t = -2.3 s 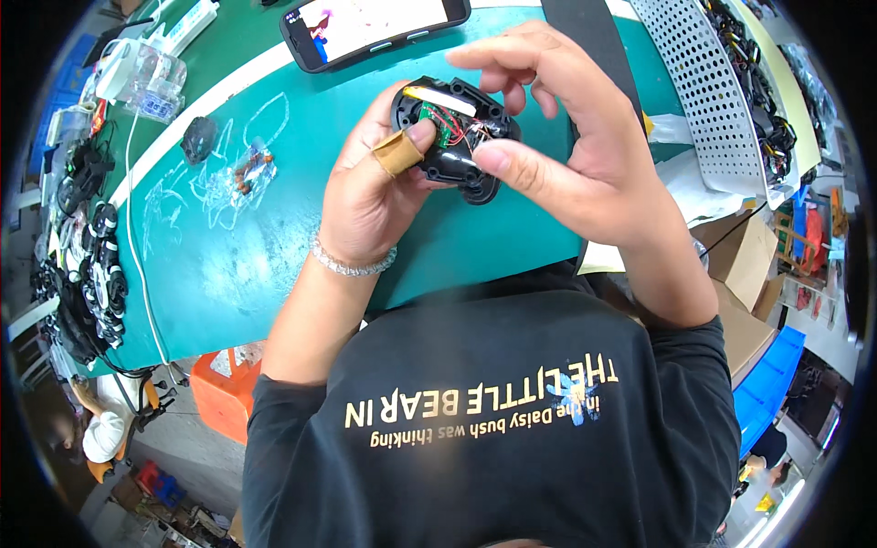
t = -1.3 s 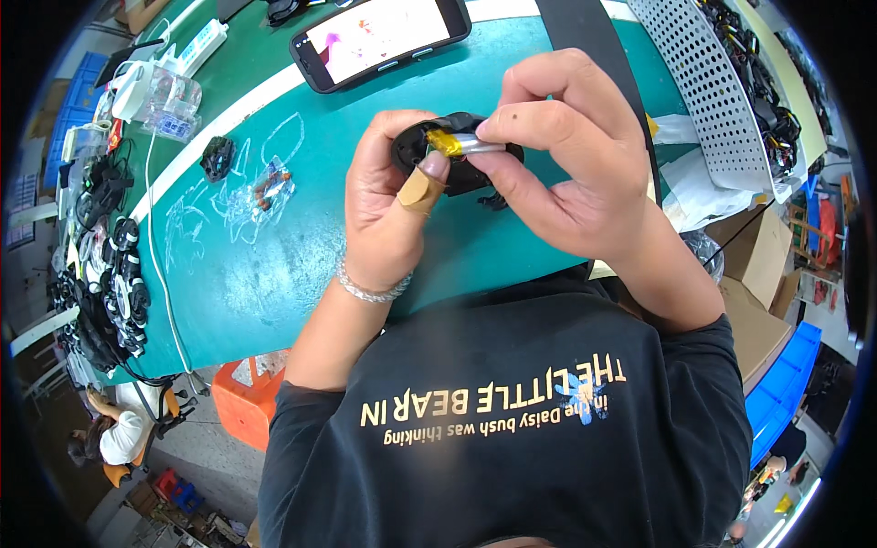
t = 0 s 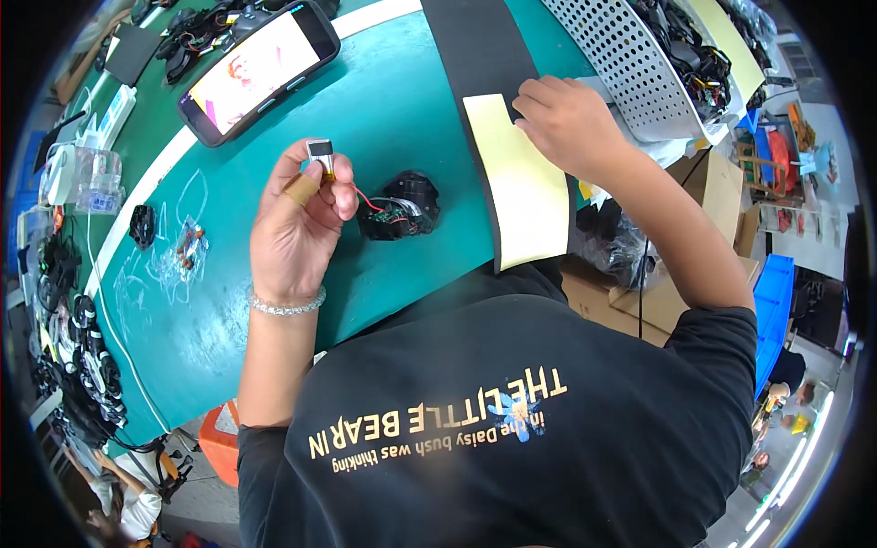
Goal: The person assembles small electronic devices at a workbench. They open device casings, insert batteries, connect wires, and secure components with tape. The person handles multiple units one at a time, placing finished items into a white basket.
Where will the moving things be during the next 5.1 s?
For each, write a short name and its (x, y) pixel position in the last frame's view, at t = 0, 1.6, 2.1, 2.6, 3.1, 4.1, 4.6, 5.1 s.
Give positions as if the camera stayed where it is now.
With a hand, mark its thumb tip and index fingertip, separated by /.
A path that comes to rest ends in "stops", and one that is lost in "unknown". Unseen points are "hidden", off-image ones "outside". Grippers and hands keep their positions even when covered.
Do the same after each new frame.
small silver battery with yellow tape: (319, 159) (294, 157) (279, 153) (289, 161) (307, 162) (309, 160) (299, 176) (303, 214)
small black foam tape strip: hidden (297, 226) (316, 232) (350, 172) (322, 164) (330, 157) (334, 165) (317, 218)
left hand: (311, 160)/(329, 145) (298, 162)/(295, 146) (284, 166)/(273, 149) (298, 174)/(283, 157) (310, 183)/(290, 162) (313, 184)/(288, 156) (308, 193)/(284, 163) (293, 226)/(301, 205)
right hand: (526, 126)/(530, 112) (346, 223)/(318, 232) (336, 250)/(341, 238) (346, 170)/(349, 159) (314, 168)/(316, 161) (320, 165)/(315, 145) (320, 179)/(306, 155) (323, 204)/(318, 194)

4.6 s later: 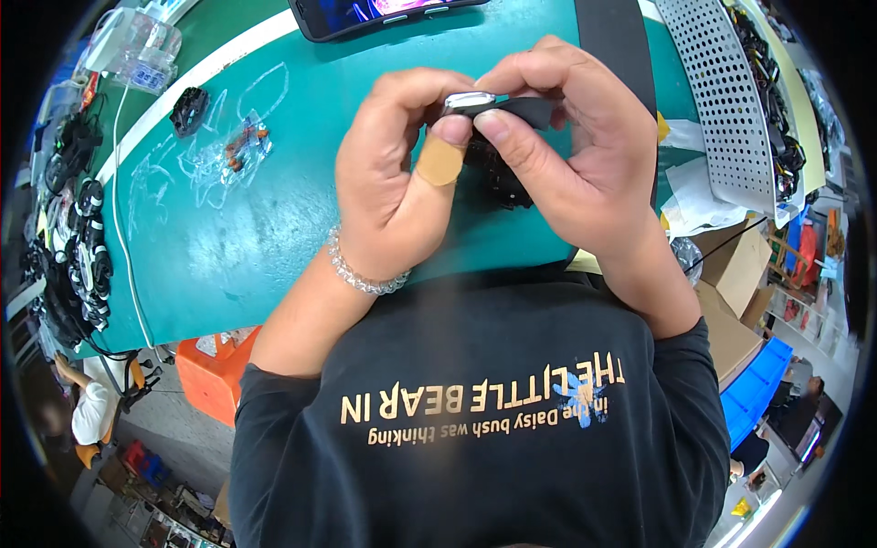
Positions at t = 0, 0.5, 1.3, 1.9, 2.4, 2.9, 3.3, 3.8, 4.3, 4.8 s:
black plastic device casing: (499, 175) (499, 175) (499, 175) (499, 175) (499, 175) (499, 175) (499, 142) (472, 124) (454, 119) (486, 139)
small silver battery with yellow tape: (470, 103) (474, 147) (479, 141) (503, 200) (516, 196) (503, 121) (584, 102) (573, 96) (565, 100) (586, 129)
small black foam tape strip: (518, 110) (492, 158) (490, 153) (497, 209) (517, 204) (528, 123) hidden hidden hidden hidden
left hand: (468, 126)/(456, 80) (462, 155)/(474, 136) (458, 134)/(491, 157) (497, 178)/(507, 219) (492, 166)/(526, 221) (488, 143)/(480, 145) (516, 165)/(492, 114) (505, 138)/(490, 114) (501, 133)/(488, 101) (484, 178)/(514, 163)
right hand: (493, 116)/(494, 84) (498, 145)/(507, 133) (488, 159)/(488, 105) (490, 237)/(504, 187) (501, 227)/(540, 195) (498, 145)/(494, 131) (572, 108)/(577, 106) (576, 102)/(572, 86) (574, 110)/(562, 91) (580, 136)/(578, 114)

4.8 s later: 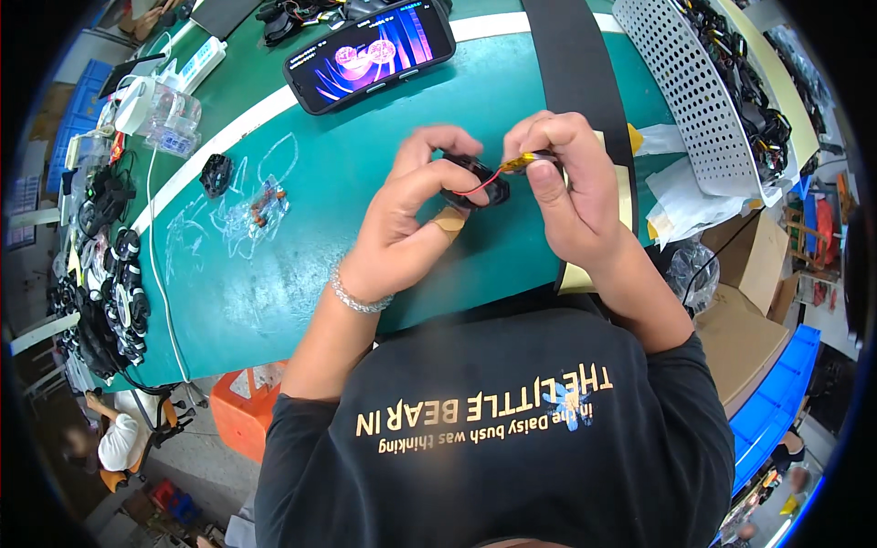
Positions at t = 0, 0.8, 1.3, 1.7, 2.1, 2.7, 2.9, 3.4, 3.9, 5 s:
black plastic device casing: (474, 182) (479, 195) (462, 216) (471, 199) (456, 187) (436, 194) (432, 199) (435, 199) (425, 206) (382, 179)
small silver battery with yellow tape: (529, 160) (471, 151) (489, 154) (486, 127) (475, 123) (449, 121) (447, 135) (440, 140) stops
left hand: (457, 217)/(477, 201) (466, 206)/(463, 195) (490, 216)/(478, 164) (480, 207)/(453, 135) (464, 185)/(440, 153) (451, 186)/(442, 138) (457, 189)/(445, 144) (454, 191)/(438, 164) (462, 189)/(433, 163) (428, 167)/(390, 137)
right hand: (522, 168)/(523, 149) (471, 153)/(461, 145) (461, 159)/(468, 148) (458, 145)/(469, 131) (466, 130)/(486, 116) (463, 126)/(455, 120) (457, 139)/(447, 131) (455, 143)/(442, 134) (442, 168)/(438, 141) (436, 154)/(450, 140)

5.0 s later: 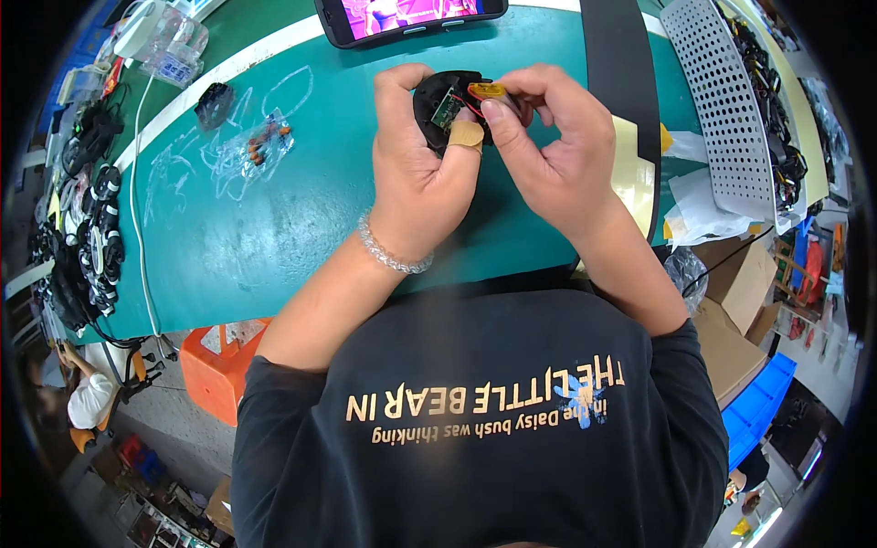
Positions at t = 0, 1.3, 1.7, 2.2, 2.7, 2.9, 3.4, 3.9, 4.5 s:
black plastic device casing: (449, 110) (463, 116) (461, 116) (460, 124) (474, 141) (474, 151) (490, 148) (506, 132) (645, 150)
small silver battery with yellow tape: (491, 93) (479, 85) (469, 85) (488, 106) (482, 146) (484, 153) (501, 153) (531, 134) (678, 101)
left hand: (471, 118)/(437, 76) (462, 117)/(449, 84) (457, 111)/(448, 87) (482, 128)/(441, 84) (494, 164)/(440, 105) (491, 168)/(445, 117) (499, 161)/(465, 117) (520, 162)/(493, 114) (531, 174)/(526, 131)
right hand: (488, 105)/(506, 93) (499, 87)/(510, 83) (490, 98)/(497, 96) (505, 127)/(522, 101) (490, 181)/(499, 126) (490, 188)/(499, 133) (504, 174)/(510, 131) (519, 146)/(522, 128) (678, 115)/(650, 120)

